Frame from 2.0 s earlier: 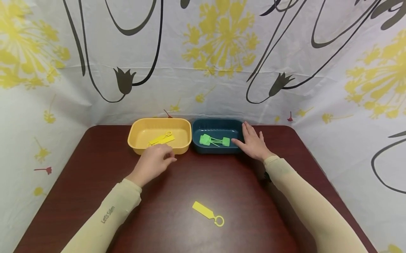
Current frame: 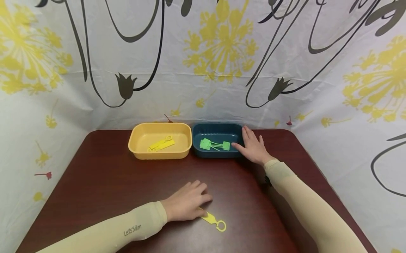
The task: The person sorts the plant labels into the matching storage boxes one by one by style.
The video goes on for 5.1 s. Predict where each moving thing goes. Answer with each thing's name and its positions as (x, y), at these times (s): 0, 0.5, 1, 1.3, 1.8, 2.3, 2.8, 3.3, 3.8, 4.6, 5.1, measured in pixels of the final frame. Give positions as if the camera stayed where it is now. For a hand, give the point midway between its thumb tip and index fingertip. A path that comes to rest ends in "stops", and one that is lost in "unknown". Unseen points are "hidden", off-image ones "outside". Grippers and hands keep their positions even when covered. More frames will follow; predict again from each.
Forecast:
yellow plant label with ring end: (211, 219) (210, 215) (210, 212) (211, 213) (213, 211) (212, 201) (208, 182) (200, 161) (190, 145) (170, 131) (166, 136)
left hand: (213, 209) (212, 214) (211, 213) (213, 213) (215, 211) (214, 200) (211, 182) (203, 162) (193, 146) (175, 132) (171, 135)

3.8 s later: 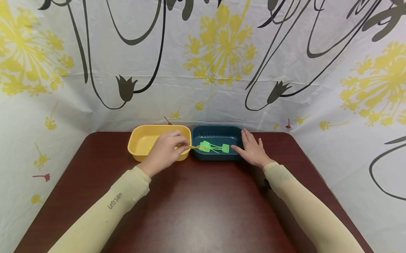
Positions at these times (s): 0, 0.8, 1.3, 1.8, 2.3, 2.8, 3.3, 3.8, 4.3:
yellow plant label with ring end: (190, 147) (170, 133) (166, 137) (164, 140) (162, 143) (163, 146) stops
left hand: (193, 148) (175, 134) (171, 137) (164, 140) (162, 141) (161, 142) (161, 143) (165, 142) (169, 137)

